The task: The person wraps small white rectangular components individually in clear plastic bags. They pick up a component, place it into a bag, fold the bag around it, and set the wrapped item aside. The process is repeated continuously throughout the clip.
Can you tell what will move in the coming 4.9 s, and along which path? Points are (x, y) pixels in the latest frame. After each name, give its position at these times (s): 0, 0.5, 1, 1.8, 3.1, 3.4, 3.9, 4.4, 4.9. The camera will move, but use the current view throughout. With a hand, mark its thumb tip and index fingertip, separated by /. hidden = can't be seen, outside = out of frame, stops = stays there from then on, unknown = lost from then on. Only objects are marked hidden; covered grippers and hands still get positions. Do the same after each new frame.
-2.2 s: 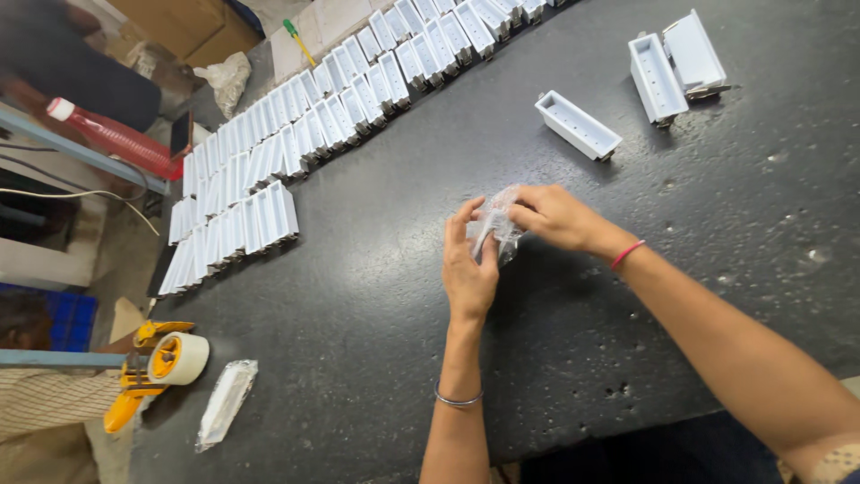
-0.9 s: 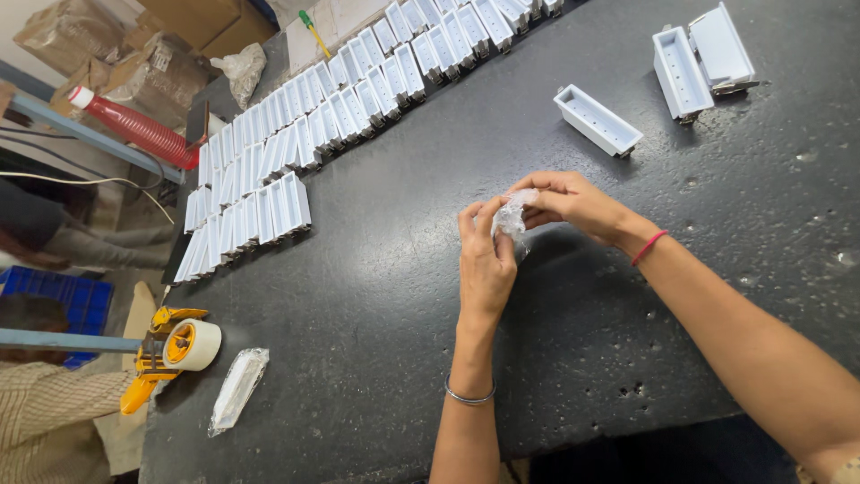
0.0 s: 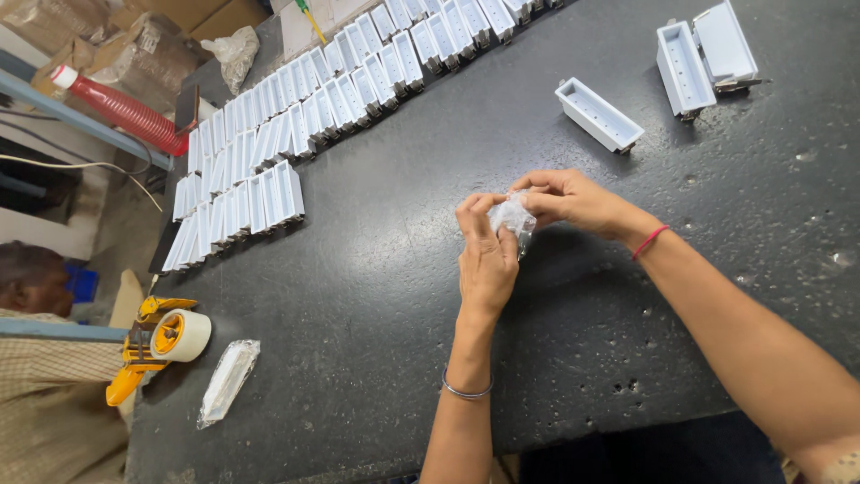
white component wrapped in clear bag: (509, 223) (512, 219) (509, 225) (508, 229) (513, 219) (396, 300) (256, 382) (239, 356) (235, 351)
left hand: (509, 226)/(501, 194) (507, 230)/(508, 196) (505, 230)/(501, 197) (515, 219)/(503, 220) (523, 226)/(497, 200) (416, 269)/(407, 248) (270, 371)/(260, 342) (256, 334)/(219, 306) (532, 219)/(487, 187)
right hand: (525, 201)/(509, 198) (517, 202)/(510, 203) (518, 204)/(508, 204) (514, 202)/(511, 201) (517, 203)/(512, 188) (528, 183)/(520, 178) (531, 186)/(524, 183) (536, 171)/(527, 162) (592, 134)/(597, 117)

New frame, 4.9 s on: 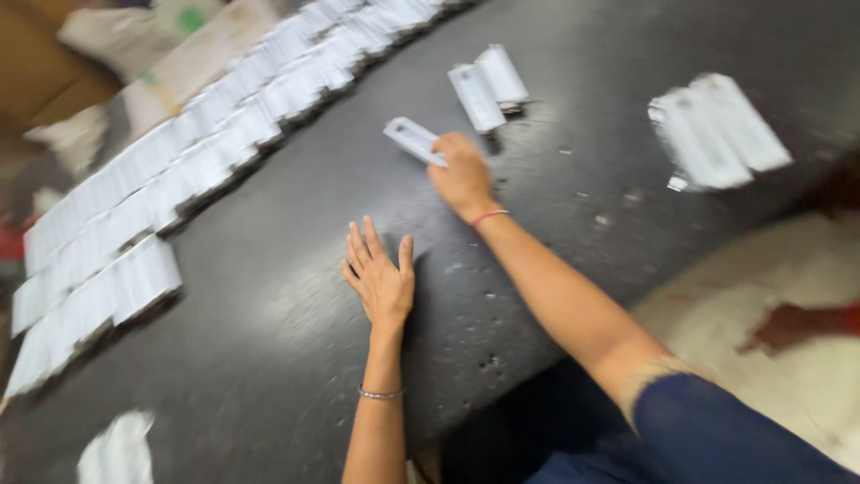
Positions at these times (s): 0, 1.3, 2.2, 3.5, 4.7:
pair of bagged white components: (719, 132) (377, 301) (126, 444) (141, 451) (141, 451)
left hand: (403, 241)/(358, 222) (405, 294)/(384, 269) (144, 419)/(109, 403) (249, 355)/(213, 340) (439, 237)/(409, 213)
right hand: (431, 160)/(431, 146) (413, 351)/(397, 285) (438, 316)/(424, 305) (413, 341)/(401, 333) (664, 232)/(640, 224)

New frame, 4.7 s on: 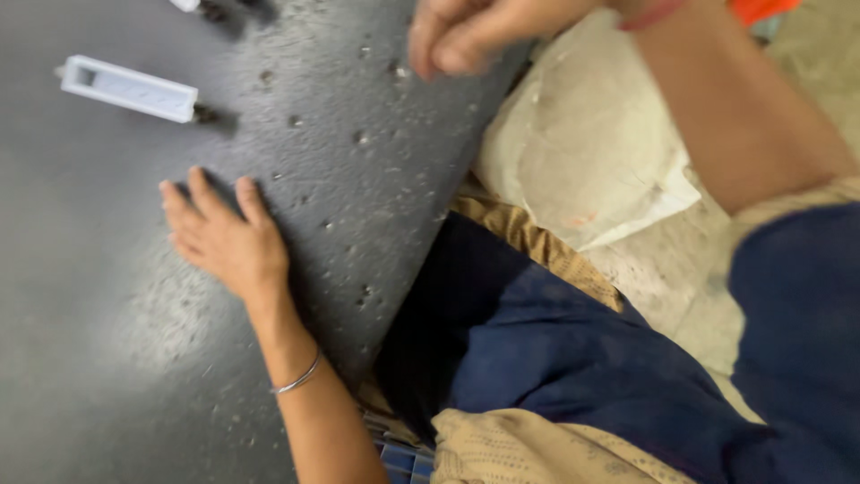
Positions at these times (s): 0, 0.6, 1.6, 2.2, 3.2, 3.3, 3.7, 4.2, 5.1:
clear plastic bag: hidden hidden (555, 91) (136, 263) (137, 203) (128, 210) (138, 203) (152, 186) (178, 269)
left hand: (248, 183)/(192, 173) (234, 195)/(183, 181) (212, 215)/(176, 208) (122, 262)/(123, 258) (61, 254)/(104, 249) (53, 256)/(102, 252) (66, 242)/(110, 240) (115, 216)/(132, 229) (141, 272)/(151, 275)
right hand: (468, 56)/(444, 58) (523, 194)/(519, 194) (594, 48)/(614, 13) (125, 259)/(85, 212) (139, 132)/(179, 145) (145, 154)/(158, 131) (183, 152)/(162, 142) (172, 166)/(154, 132) (172, 255)/(119, 215)

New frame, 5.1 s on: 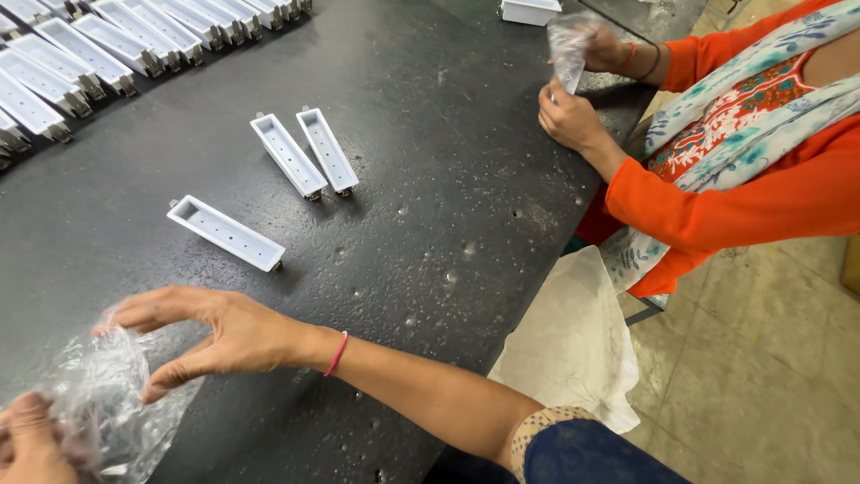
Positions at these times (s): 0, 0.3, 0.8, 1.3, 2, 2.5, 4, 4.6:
white rectangular component: (227, 234) (227, 234) (227, 234) (227, 234) (233, 234) (194, 313) (168, 355) (288, 387)
clear plastic bag: (118, 401) (78, 415) (50, 392) (52, 379) (72, 378) (104, 371) (145, 357) (285, 385)
left hand: (56, 394)/(59, 399) (56, 390)/(45, 396) (78, 361)/(22, 370) (174, 349)/(133, 332) (138, 361)/(134, 332) (212, 345)/(185, 290) (201, 342)/(104, 296) (255, 338)/(230, 326)
right hand: (162, 389)/(130, 333) (144, 417)/(103, 331) (144, 416)/(114, 306) (176, 392)/(134, 298) (255, 232)/(242, 211) (224, 285)/(210, 290) (238, 324)/(208, 315) (254, 315)/(248, 314)

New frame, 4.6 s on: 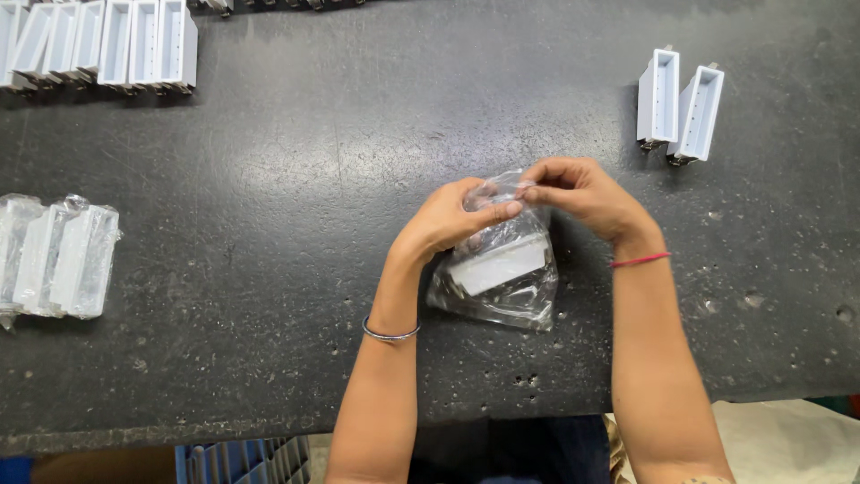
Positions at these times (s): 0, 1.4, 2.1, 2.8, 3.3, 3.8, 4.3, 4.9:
white rectangular component: (500, 265) (515, 236) (511, 190) (493, 205) (493, 215) (475, 177) (483, 179) (485, 170)
clear plastic bag: (497, 262) (487, 239) (497, 174) (497, 197) (497, 203) (483, 161) (492, 167) (493, 158)
left hand: (515, 213)/(489, 193) (474, 191)/(471, 141) (506, 181)/(495, 167) (494, 177)/(484, 146) (501, 182)/(489, 157) (487, 177)/(470, 145) stops
right hand: (525, 197)/(520, 193) (513, 182)/(502, 193) (545, 145)/(527, 144) (519, 167)/(505, 154) (518, 178)/(498, 163) (532, 151)/(527, 132) (534, 142)/(535, 140) (525, 163)/(514, 140)

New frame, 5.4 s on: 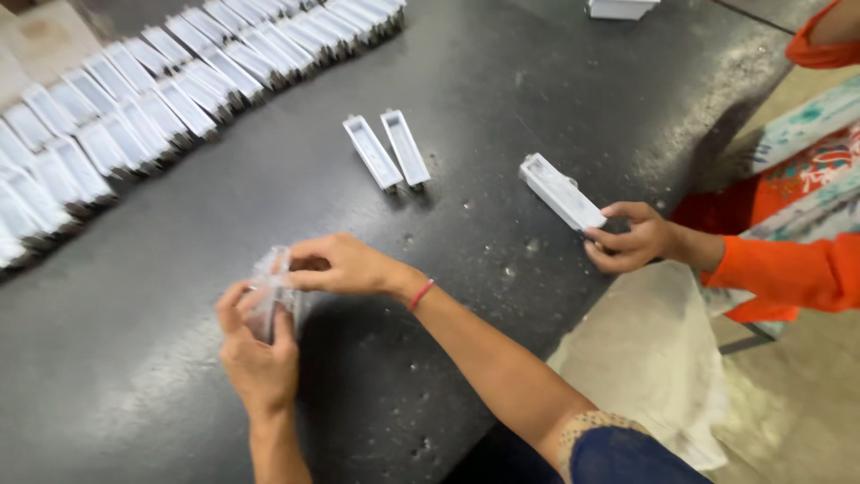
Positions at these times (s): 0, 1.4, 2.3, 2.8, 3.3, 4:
white rectangular component: (271, 302) (298, 285) (306, 294) (304, 296) (300, 297) (290, 304)
clear plastic bag: (273, 289) (301, 275) (308, 288) (304, 288) (301, 290) (290, 298)
left hand: (282, 307)/(247, 286) (294, 303)/(284, 268) (297, 304)/(295, 275) (298, 302)/(272, 278) (290, 306)/(283, 275) (295, 294)/(270, 278)
right hand: (291, 286)/(281, 273) (306, 266)/(302, 261) (312, 272)/(293, 264) (316, 270)/(291, 266) (297, 268)/(294, 265) (298, 275)/(294, 273)

